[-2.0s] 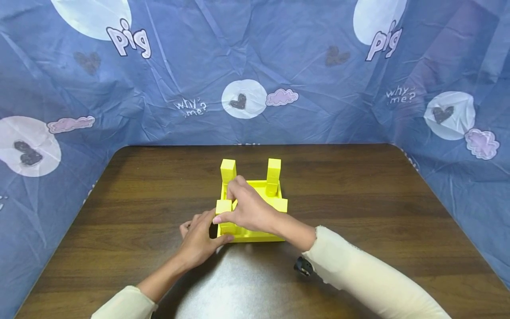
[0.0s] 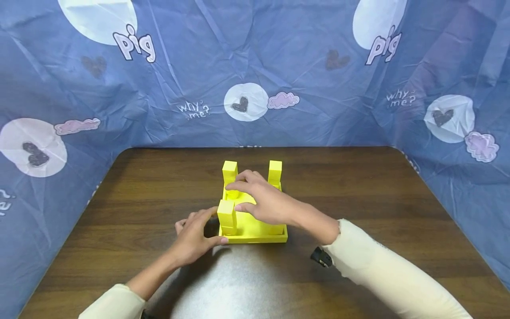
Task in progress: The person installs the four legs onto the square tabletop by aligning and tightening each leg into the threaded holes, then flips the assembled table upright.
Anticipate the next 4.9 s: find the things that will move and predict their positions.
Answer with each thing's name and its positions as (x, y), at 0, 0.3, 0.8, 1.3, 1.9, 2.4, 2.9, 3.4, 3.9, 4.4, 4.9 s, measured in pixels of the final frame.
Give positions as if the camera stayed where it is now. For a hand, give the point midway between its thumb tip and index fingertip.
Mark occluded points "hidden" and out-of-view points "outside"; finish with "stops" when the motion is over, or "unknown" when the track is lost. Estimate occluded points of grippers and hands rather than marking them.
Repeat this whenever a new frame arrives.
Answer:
yellow square toy table: (253, 214) (253, 214) (253, 214) (253, 214) (253, 214) (254, 212) (254, 212) (254, 214) (256, 211) (265, 213) (271, 210)
yellow table leg: (227, 218) (227, 218) (227, 218) (227, 218) (227, 218) (227, 218) (227, 218) (228, 221) (227, 217) (233, 211) (238, 197)
left hand: (224, 220) (220, 222) (213, 217) (213, 212) (221, 216) (224, 220) (223, 218) (217, 214) (215, 210) (224, 214) (226, 211)
right hand: (230, 198) (241, 194) (267, 188) (283, 195) (283, 208) (280, 208) (279, 208) (286, 203) (289, 201) (290, 205) (296, 204)

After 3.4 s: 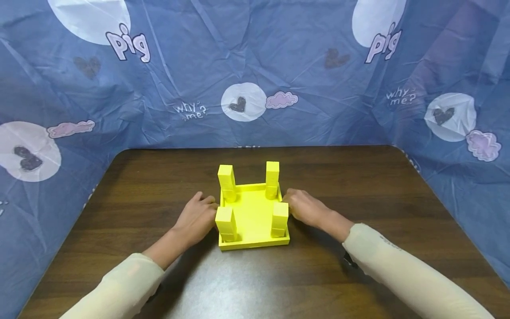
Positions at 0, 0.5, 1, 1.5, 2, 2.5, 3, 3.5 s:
yellow square toy table: (253, 216) (254, 214) (264, 217) (269, 214) (268, 211) (265, 199) stops
yellow table leg: (226, 223) (225, 220) (231, 213) (236, 199) (233, 181) (232, 156) hidden hidden
left hand: (216, 217) (213, 212) (222, 217) (224, 214) (222, 210) (224, 205) (224, 199) (225, 198)
right hand: (285, 204) (288, 202) (289, 207) (295, 205) (303, 205) (301, 202) (300, 196) (299, 195)

